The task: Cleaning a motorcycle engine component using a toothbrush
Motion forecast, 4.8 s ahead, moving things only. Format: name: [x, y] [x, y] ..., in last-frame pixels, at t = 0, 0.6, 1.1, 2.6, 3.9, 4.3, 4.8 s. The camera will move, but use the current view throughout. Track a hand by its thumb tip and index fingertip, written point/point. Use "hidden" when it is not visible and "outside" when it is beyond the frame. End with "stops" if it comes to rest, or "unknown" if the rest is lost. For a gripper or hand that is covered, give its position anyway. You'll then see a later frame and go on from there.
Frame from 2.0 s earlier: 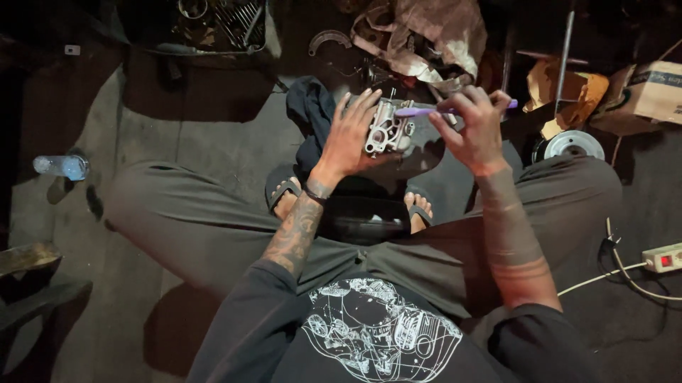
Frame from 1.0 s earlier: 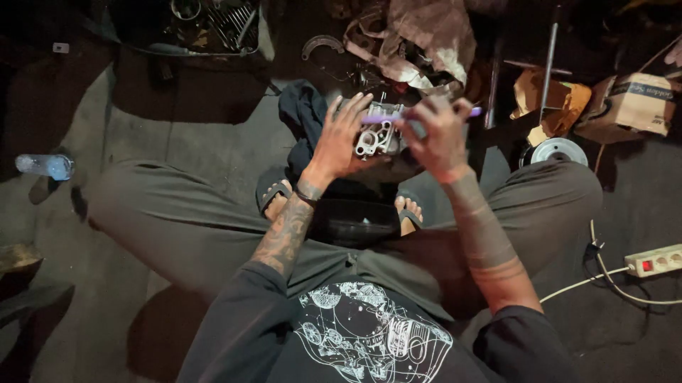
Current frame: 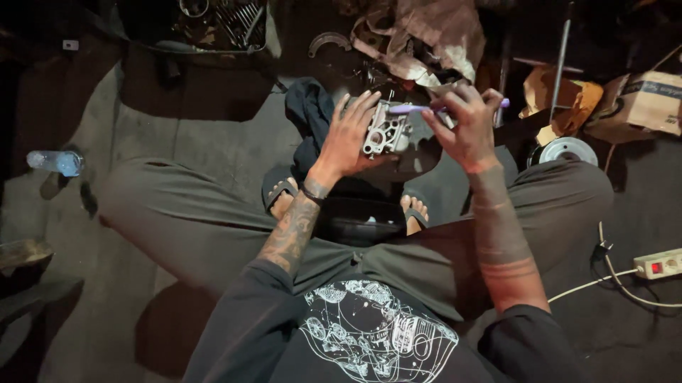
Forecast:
purple toothbrush: [447, 106] [416, 135] [423, 125] [423, 123] [404, 141] [411, 132] [421, 124]
left hand: [396, 165]/[382, 108] [393, 155]/[380, 113] [396, 150]/[382, 109] [395, 161]/[381, 104] [387, 140]/[378, 107] [391, 162]/[379, 105] [392, 159]/[382, 104]
right hand: [417, 112]/[432, 106] [390, 147]/[402, 143] [397, 137]/[408, 132] [395, 136]/[406, 129] [380, 156]/[393, 149] [386, 145]/[397, 139] [395, 137]/[405, 132]

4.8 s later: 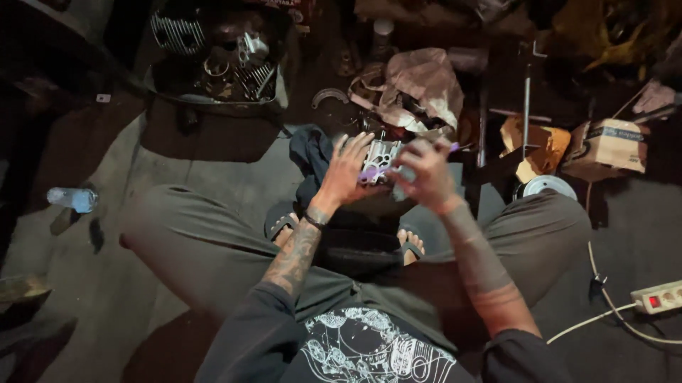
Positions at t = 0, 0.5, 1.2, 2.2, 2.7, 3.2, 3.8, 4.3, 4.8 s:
purple toothbrush: [409, 161] [428, 145] [396, 173] [420, 157] [425, 158] [423, 165] [458, 151] [442, 160] [448, 158]
left hand: [385, 194]/[374, 146] [389, 194]/[376, 145] [387, 181]/[372, 149] [388, 178]/[375, 150] [389, 199]/[371, 151] [389, 200]/[373, 151] [387, 184]/[373, 150] [389, 194]/[371, 153] [384, 176]/[374, 150]
right hand: [386, 173]/[396, 168] [408, 153]/[418, 148] [373, 185]/[383, 179] [398, 161]/[409, 159] [402, 167]/[413, 161] [400, 175]/[412, 169] [435, 156]/[445, 148] [421, 169]/[430, 160] [430, 167]/[437, 160]

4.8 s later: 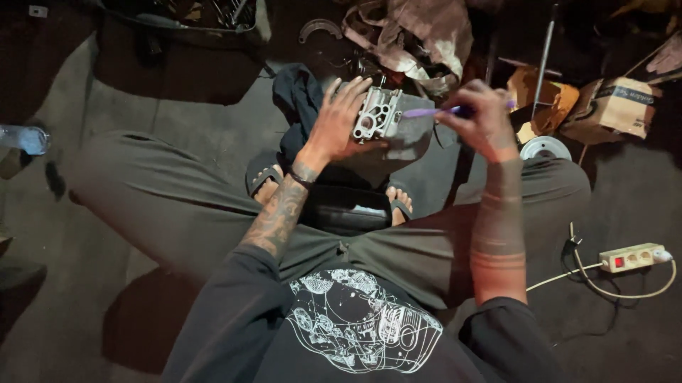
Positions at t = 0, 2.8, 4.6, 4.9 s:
purple toothbrush: [457, 110] [434, 192] [422, 193] [419, 195]
right hand: [436, 118]/[444, 110] [422, 192]/[423, 189] [404, 203]/[402, 193] [402, 206]/[406, 197]

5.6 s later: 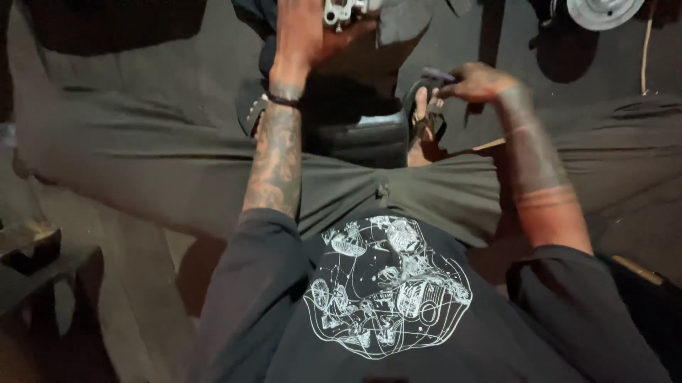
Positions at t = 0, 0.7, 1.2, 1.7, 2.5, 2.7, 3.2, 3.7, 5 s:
purple toothbrush: [456, 79] outside outside outside [393, 30] [372, 50] outside outside outside
right hand: [445, 92]/[450, 90] outside outside outside outside/[376, 19] outside/[366, 39] outside/[398, 21] outside outside

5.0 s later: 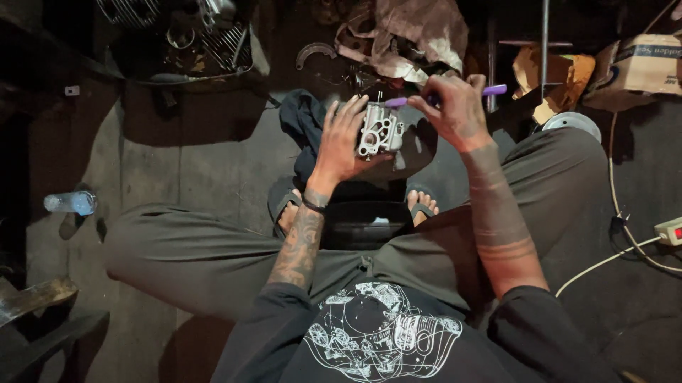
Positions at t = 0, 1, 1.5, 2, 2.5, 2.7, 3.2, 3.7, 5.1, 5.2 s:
purple toothbrush: [444, 97] [434, 105] [434, 106] [411, 126] [405, 131] [430, 110] [418, 124] [400, 136] [424, 107] [414, 118]
right hand: [407, 100]/[426, 96] [400, 120]/[415, 109] [397, 122]/[414, 112] [379, 142]/[396, 129] [373, 146]/[389, 135] [392, 127]/[409, 116] [381, 144]/[399, 132] [368, 154]/[387, 141] [383, 124]/[399, 116] [377, 137]/[391, 128]

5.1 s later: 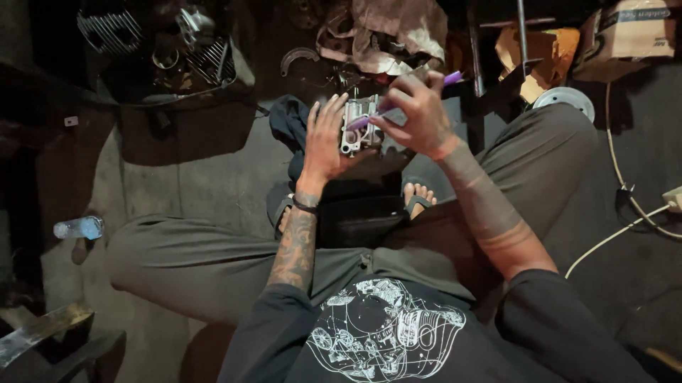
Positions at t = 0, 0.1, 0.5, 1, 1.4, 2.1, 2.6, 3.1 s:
purple toothbrush: [404, 101] [396, 113] [389, 120] [381, 132] [384, 129] [394, 119] [388, 125] [403, 110]
right hand: [366, 122]/[381, 112] [362, 135]/[375, 125] [358, 140]/[374, 127] [354, 153]/[366, 140] [357, 148]/[369, 136] [361, 138]/[377, 127] [361, 146]/[371, 135] [369, 129]/[382, 121]

